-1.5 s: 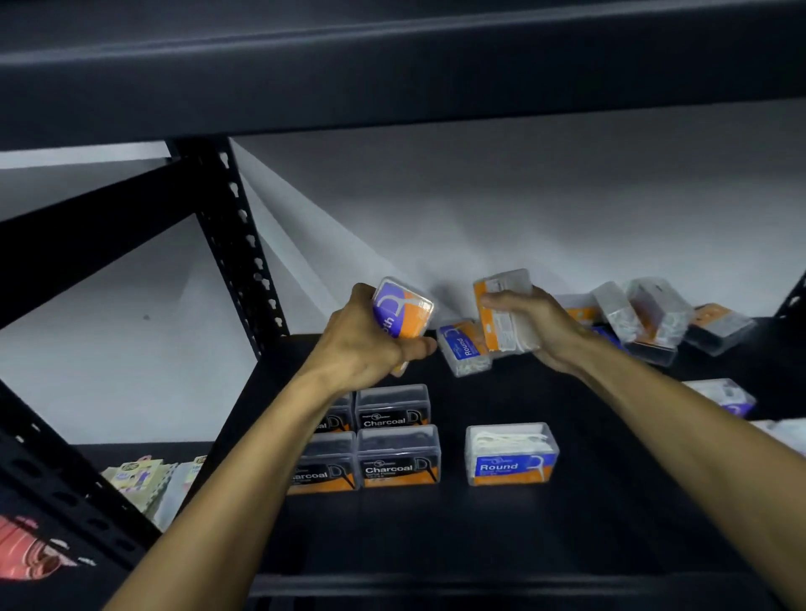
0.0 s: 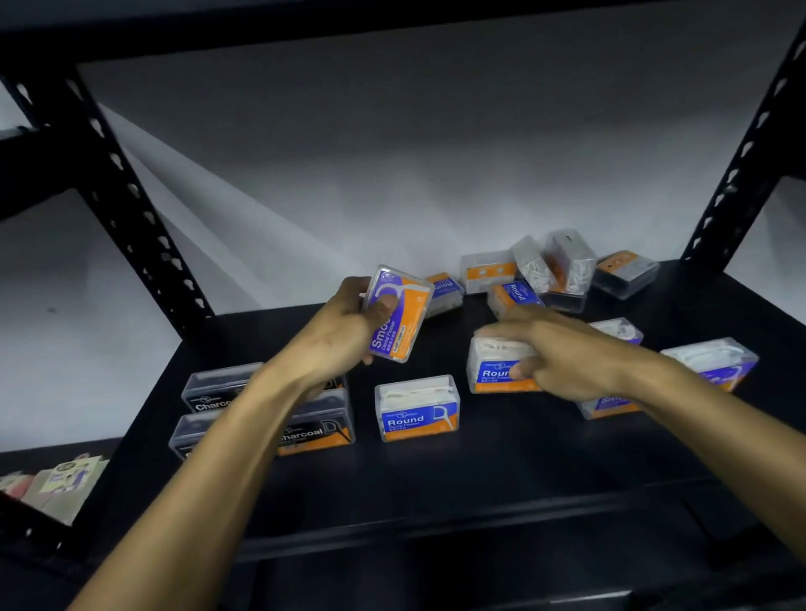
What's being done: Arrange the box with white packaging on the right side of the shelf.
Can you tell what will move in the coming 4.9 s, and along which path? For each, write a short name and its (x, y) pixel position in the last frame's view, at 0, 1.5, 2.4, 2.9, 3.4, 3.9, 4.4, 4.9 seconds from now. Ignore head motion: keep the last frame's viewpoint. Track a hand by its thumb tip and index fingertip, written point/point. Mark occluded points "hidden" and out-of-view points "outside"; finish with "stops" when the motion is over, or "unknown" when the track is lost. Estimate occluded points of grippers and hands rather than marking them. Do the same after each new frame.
purple Smooth floss pick box: (398, 312) (553, 264) (682, 318) (672, 328) (675, 332) (676, 332) (656, 337) (656, 337)
blue Round floss pick box: (504, 364) (505, 391) stops
left hand: (391, 290)/(387, 290) (562, 268)/(542, 246) (701, 317)/(693, 294) (689, 333)/(672, 318) (692, 323)/(672, 324) (694, 325)/(672, 326) (642, 272)/(623, 285) (581, 252)/(565, 251)
right hand: (513, 369)/(479, 346) (693, 332)/(689, 302) (720, 354)/(735, 333) (718, 353)/(737, 334) (719, 355)/(736, 335) (719, 355)/(734, 336) (772, 319)/(769, 302) (615, 279)/(639, 248)

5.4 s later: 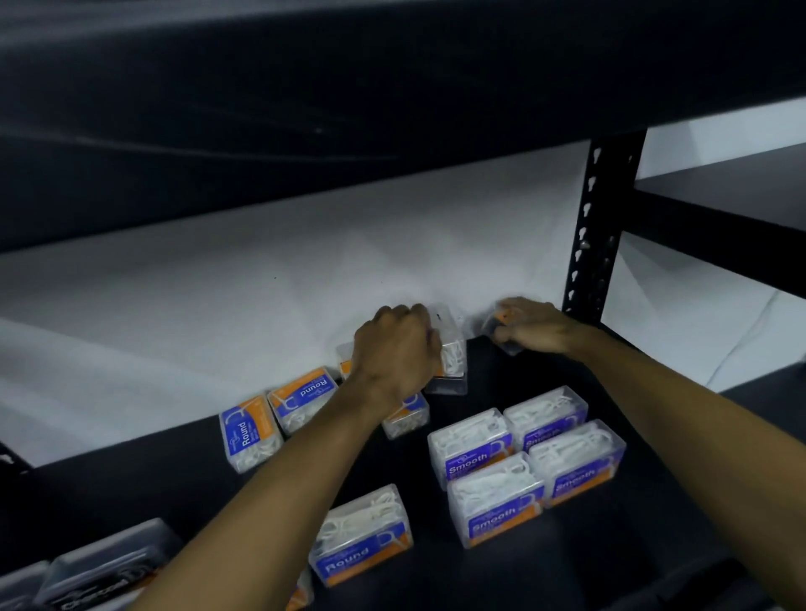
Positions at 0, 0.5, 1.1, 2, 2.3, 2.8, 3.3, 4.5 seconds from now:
black Charcoal floss pick box: (502, 328) (535, 315) (513, 304) (449, 327) (438, 336) (415, 339) (335, 388) (72, 513)
purple Smooth floss pick box: (446, 338) (456, 348) (431, 321) (315, 377) (283, 384) (243, 395) (132, 420) outside
left hand: (433, 324)/(420, 323) (435, 361)/(463, 326) (434, 311)/(412, 282) (320, 325)/(343, 368) (296, 365)/(315, 371) (226, 347)/(288, 381) (103, 368)/(147, 405) outside
right hand: (499, 341)/(488, 334) (556, 288)/(527, 301) (511, 286)/(504, 296) (450, 306)/(438, 320) (432, 318)/(420, 327) (404, 336)/(407, 322) (331, 395)/(323, 371) (1, 562)/(12, 522)

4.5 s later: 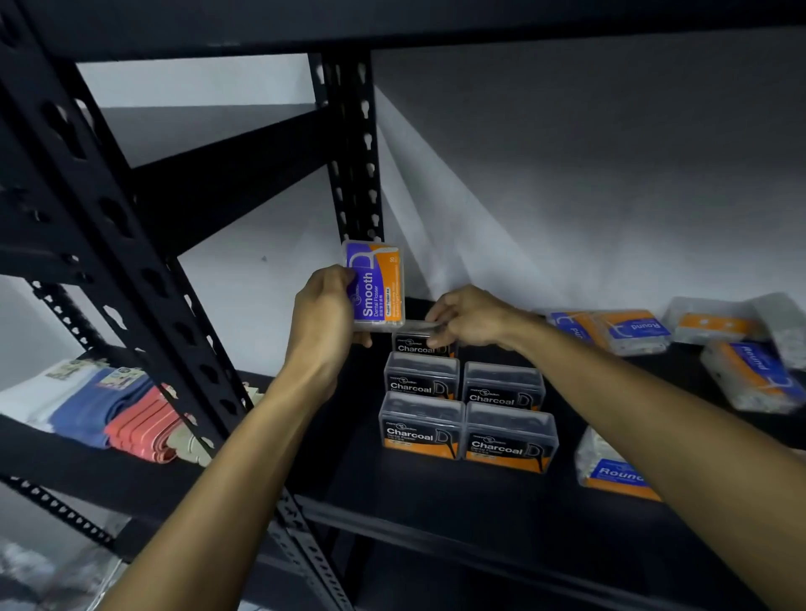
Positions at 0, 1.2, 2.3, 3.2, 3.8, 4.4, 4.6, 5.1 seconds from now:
purple Smooth floss pick box: (374, 286) (543, 303) outside outside stops
purple Smooth floss pick box: (782, 325) (782, 325) (782, 325) (782, 325) (796, 321) (787, 310) (772, 298) (764, 292)
left hand: (343, 269)/(361, 275) (507, 279)/(537, 286) outside outside outside/(768, 324) (791, 315)/(766, 305) (788, 310)/(764, 284) (778, 267)/(742, 280)
right hand: (426, 347)/(425, 324) (621, 327)/(615, 309) outside outside outside outside (787, 337)/outside outside

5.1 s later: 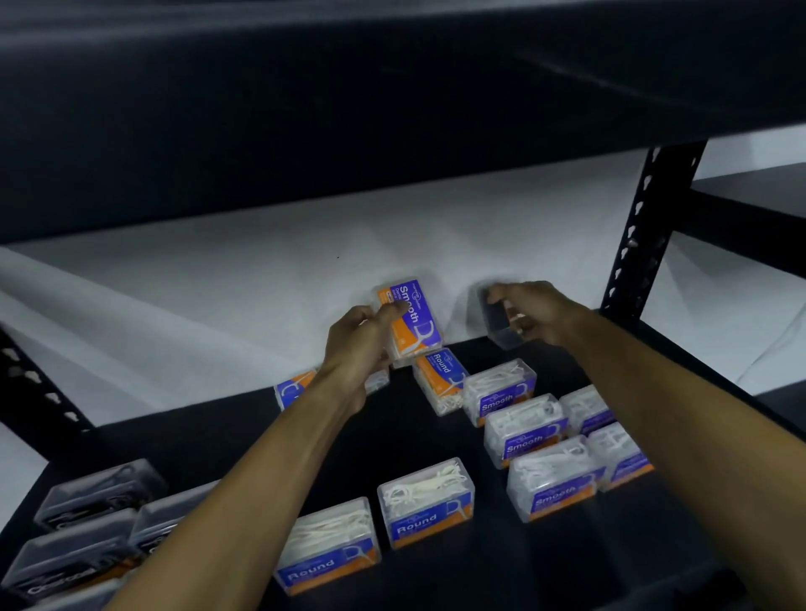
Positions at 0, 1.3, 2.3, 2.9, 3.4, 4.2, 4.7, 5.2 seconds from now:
purple Smooth floss pick box: (409, 320) (472, 343) (576, 366) (574, 368) (575, 368) (566, 368) stops
black Charcoal floss pick box: (500, 317) (555, 309) (672, 342) (643, 337) (646, 336) (577, 325) (291, 444) (91, 516)
left hand: (401, 300)/(394, 313) (450, 327)/(462, 344) (571, 375)/(563, 359) (570, 380)/(562, 358) (569, 381)/(559, 356) (484, 333)/(482, 315) (226, 412)/(219, 387) (121, 510)/(119, 464)
right hand: (486, 299)/(492, 305) (539, 285)/(544, 293) (661, 313)/(651, 317) (631, 307)/(624, 303) (636, 309)/(629, 302) (563, 305)/(558, 290) (311, 408)/(315, 389) (181, 473)/(180, 448)

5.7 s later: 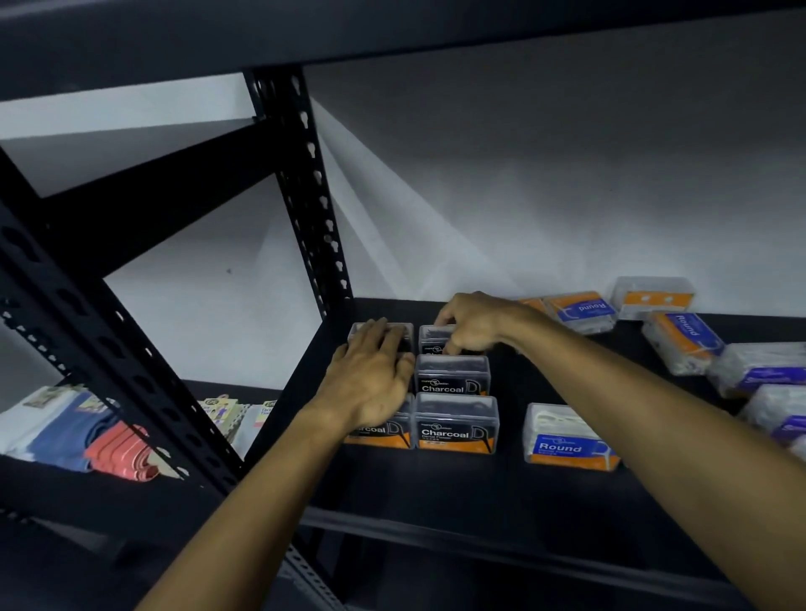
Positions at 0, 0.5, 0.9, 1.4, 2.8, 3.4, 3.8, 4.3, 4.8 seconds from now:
black Charcoal floss pick box: (441, 341) (454, 338) (483, 331) stops
blue Round floss pick box: (527, 327) (527, 327) (527, 327) (538, 323) (545, 271) (567, 290) (577, 342) (578, 381) (577, 381)
blue Round floss pick box: (579, 312) (579, 312) (579, 312) (583, 311) (615, 287) (646, 288) (681, 301) (665, 342) (651, 380)
left hand: (410, 352)/(399, 320) (413, 346)/(400, 318) (486, 313)/(474, 269) (547, 356)/(530, 325) (563, 257)/(522, 241) (569, 270)/(557, 265) (581, 344)/(581, 306) (583, 392)/(590, 361) (579, 390)/(586, 361)
right hand: (446, 353)/(434, 334) (433, 337)/(441, 307) (566, 268)/(546, 259) (608, 307)/(581, 280) (610, 266)/(610, 250) (669, 263)/(655, 256) (700, 285)/(701, 270) (682, 343)/(667, 313) (671, 384)/(649, 357)

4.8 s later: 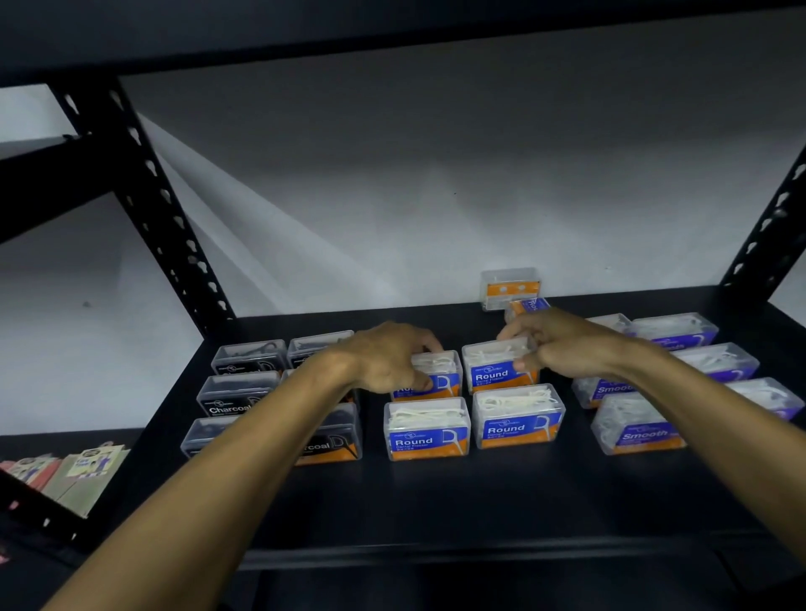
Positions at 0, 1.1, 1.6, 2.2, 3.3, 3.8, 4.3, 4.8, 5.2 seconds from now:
blue Round floss pick box: (528, 309) (528, 309) (541, 332) (498, 287) (423, 289) (415, 292) (426, 322) (430, 332) (429, 333)
blue Round floss pick box: (511, 287) (511, 287) (511, 287) (511, 287) (512, 303) (512, 299) (495, 303) (484, 324) (480, 327)
left hand: (433, 384)/(442, 355) (487, 307)/(484, 283) (523, 332)/(562, 309) (484, 312)/(493, 251) (425, 321)/(408, 269) (412, 285)/(397, 274) (425, 324)/(424, 296) (428, 341)/(427, 317) (428, 343)/(429, 318)
right hand: (511, 366)/(496, 344) (563, 299)/(548, 274) (609, 284)/(593, 261) (554, 269)/(545, 250) (501, 309)/(484, 267) (501, 292)/(526, 286) (503, 305)/(494, 277) (492, 324)/(477, 306) (485, 331)/(473, 314)

